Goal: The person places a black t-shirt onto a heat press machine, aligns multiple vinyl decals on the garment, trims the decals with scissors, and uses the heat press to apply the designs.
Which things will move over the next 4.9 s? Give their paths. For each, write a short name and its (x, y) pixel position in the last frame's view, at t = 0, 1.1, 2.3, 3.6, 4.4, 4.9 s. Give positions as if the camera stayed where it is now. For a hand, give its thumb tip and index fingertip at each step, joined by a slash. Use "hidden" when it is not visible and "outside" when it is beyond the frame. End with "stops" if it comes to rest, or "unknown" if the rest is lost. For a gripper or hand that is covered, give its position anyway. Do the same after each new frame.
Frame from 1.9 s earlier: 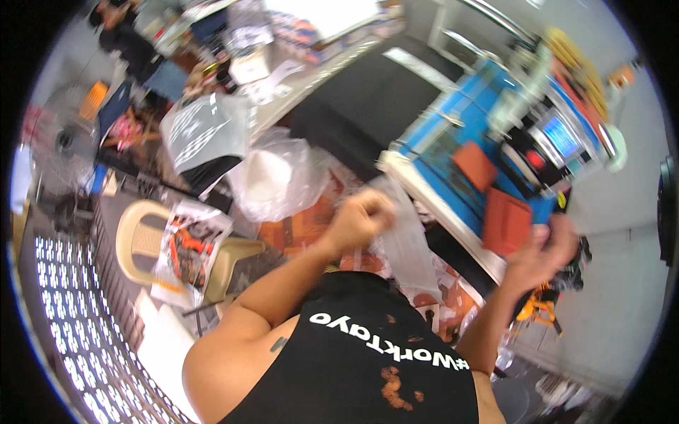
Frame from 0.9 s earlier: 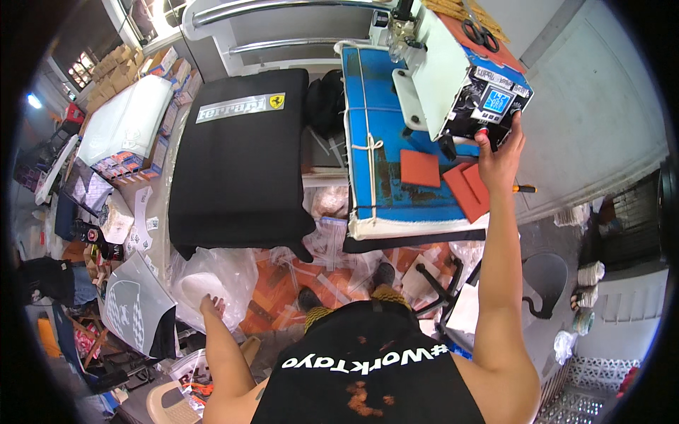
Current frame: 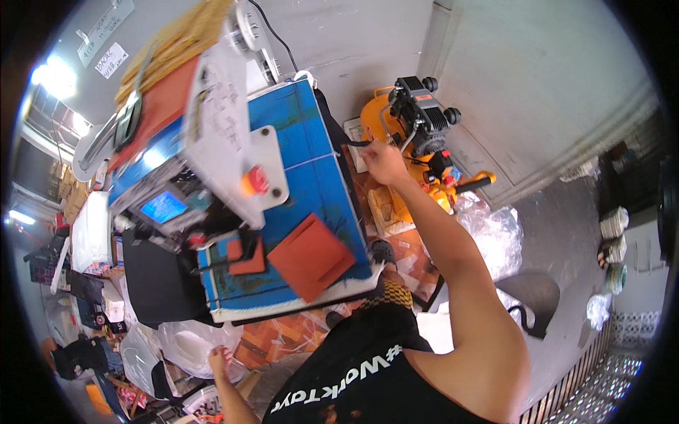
black Ferrari t-shirt: (337, 143) (337, 129) (381, 140) stops
black power cord: (278, 37) (278, 37) (329, 79) (363, 79) (362, 86) (355, 76)
left hand: (220, 348)/(222, 348) (397, 259)/(388, 242) (399, 100)/(398, 98) (421, 98)/(419, 95) (413, 103)/(410, 102) (398, 87)/(397, 87)
right hand: (361, 156)/(363, 154) (387, 138)/(378, 122) (431, 139)/(428, 136) (457, 141)/(460, 141) (460, 149)/(454, 141) (449, 141)/(447, 142)

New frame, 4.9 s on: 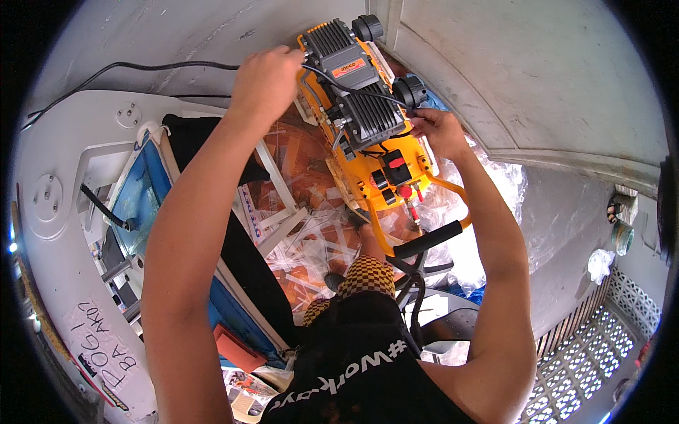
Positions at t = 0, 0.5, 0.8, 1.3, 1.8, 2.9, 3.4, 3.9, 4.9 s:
black Ferrari t-shirt: hidden (191, 237) (191, 237) (191, 237) (191, 237) (179, 247) (154, 217) (201, 351) (169, 258)
black power cord: (225, 67) (206, 62) (119, 101) (119, 101) hidden hidden hidden hidden hidden
left hand: (292, 67)/(293, 65) (275, 64)/(271, 49) (304, 206)/(305, 195) (274, 422)/(265, 416) outside (164, 345)/(162, 341) (157, 353)/(158, 342) (145, 389)/(138, 386) (97, 309)/(96, 305)
right hand: (414, 119)/(411, 117) (408, 118)/(412, 117) (413, 122)/(417, 115) (240, 315)/(237, 311) (197, 400)/(193, 399) (156, 358)/(149, 355) (97, 364)/(96, 361) unknown

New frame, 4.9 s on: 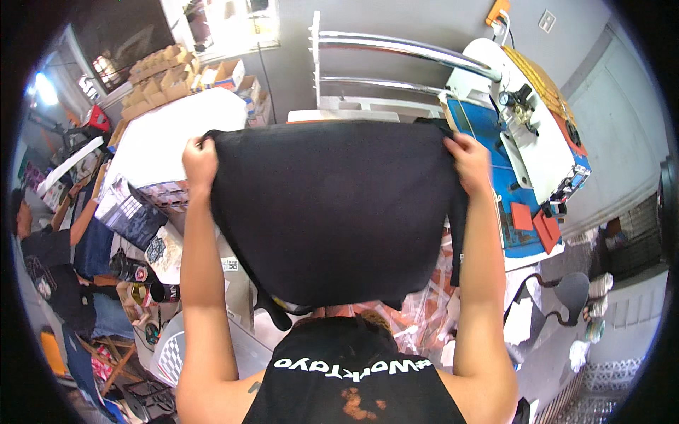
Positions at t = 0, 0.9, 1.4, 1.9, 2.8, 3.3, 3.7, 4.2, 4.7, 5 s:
black Ferrari t-shirt: (334, 207) (331, 235) (329, 236) (337, 236) (335, 233) (334, 234) (333, 227) stops
small square DC logo decal: hidden hidden hidden hidden hidden hidden hidden (159, 245) (161, 245) (169, 229)
left hand: (208, 136)/(205, 135) (239, 215)/(246, 221) (249, 211)/(250, 218) (278, 166)/(284, 169) (281, 303)/(276, 301) (280, 302)/(273, 302) (273, 301)/(270, 293) (158, 249)/(158, 250) (153, 248)/(151, 250) (169, 227)/(169, 224)
right hand: (448, 140)/(449, 142) (404, 298)/(403, 301) (401, 303)/(401, 305) (397, 180)/(402, 183) (397, 300)/(396, 297) (395, 301)/(394, 303) (412, 288)/(413, 285) (348, 237)/(359, 207) (392, 248)/(398, 223) (396, 247)/(398, 235)

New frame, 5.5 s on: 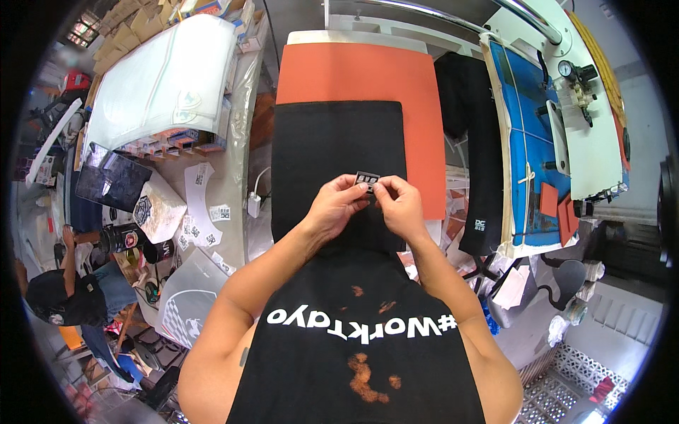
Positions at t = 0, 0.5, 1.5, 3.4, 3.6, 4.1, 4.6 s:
black Ferrari t-shirt: (337, 164) (342, 177) stops
small square DC logo decal: (367, 182) (379, 144) stops
left hand: (363, 185)/(364, 180) (338, 112)/(340, 102) (300, 106)/(294, 105) (270, 212)/(266, 208) (320, 118)/(321, 114) (322, 108)/(316, 105) (337, 125)/(340, 107)
right hand: (376, 187)/(375, 189) (387, 145)/(386, 150) (389, 257)/(390, 250) (412, 250)/(417, 251) (327, 220)/(327, 194) (315, 209)/(315, 182) (397, 131)/(401, 119)

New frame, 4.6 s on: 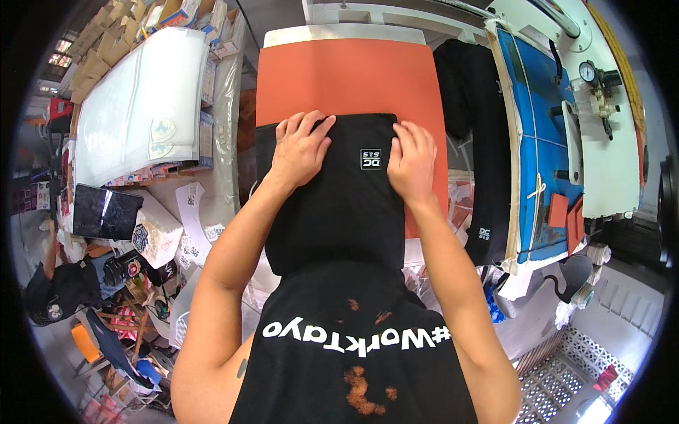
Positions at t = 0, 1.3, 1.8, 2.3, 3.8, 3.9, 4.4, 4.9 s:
sliding heat press head with blue platen: (568, 136) (568, 136) (568, 136) (568, 136) (568, 136) (568, 136) (570, 135) (540, 147)
left hand: (325, 138)/(328, 117) (359, 180)/(364, 159) (348, 158)/(353, 139) (354, 173)/(359, 154) (343, 171)/(347, 166) (348, 172)/(352, 166) (349, 166)/(354, 161) (347, 161)/(351, 152)
right hand: (393, 140)/(397, 127) (377, 186)/(382, 162) (375, 189)/(380, 166) (375, 186)/(379, 162) (526, 194)/(527, 190) (572, 224)/(574, 222) (588, 208)/(588, 215) (557, 215)/(560, 218)

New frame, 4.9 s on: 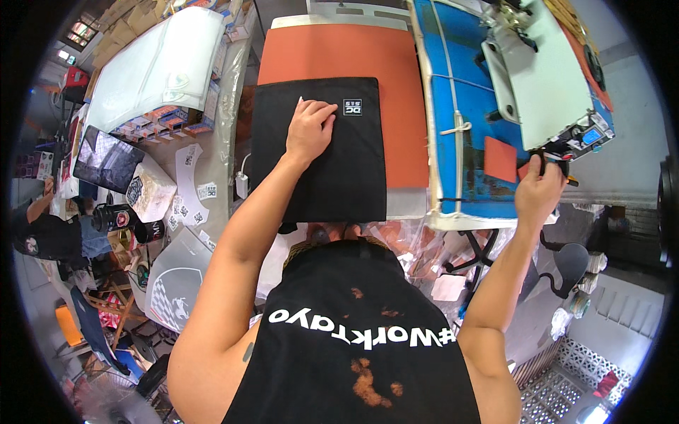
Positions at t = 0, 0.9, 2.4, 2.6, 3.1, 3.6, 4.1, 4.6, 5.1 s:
black Ferrari t-shirt: (458, 113) (458, 113) (534, 276) (518, 297) (493, 345) (481, 331) (505, 268) (521, 171) (499, 167)
sliding heat press head with blue platen: (509, 101) (354, 76) stops
left hand: (332, 115)/(336, 108) (249, 242)/(252, 236) (536, 366)/(536, 358) (522, 372)/(514, 356) (517, 361)/(516, 357) (484, 377)/(497, 378) (466, 273)/(467, 266) (503, 91)/(497, 72) (444, 172)/(423, 178)
right hand: (535, 156)/(540, 163) (483, 165)/(502, 148) (614, 284)/(630, 249) (564, 295)/(564, 283) (517, 348)/(521, 343) (525, 302)/(527, 292) (534, 268)/(541, 264) (559, 157)/(561, 154) (538, 171)/(529, 171)

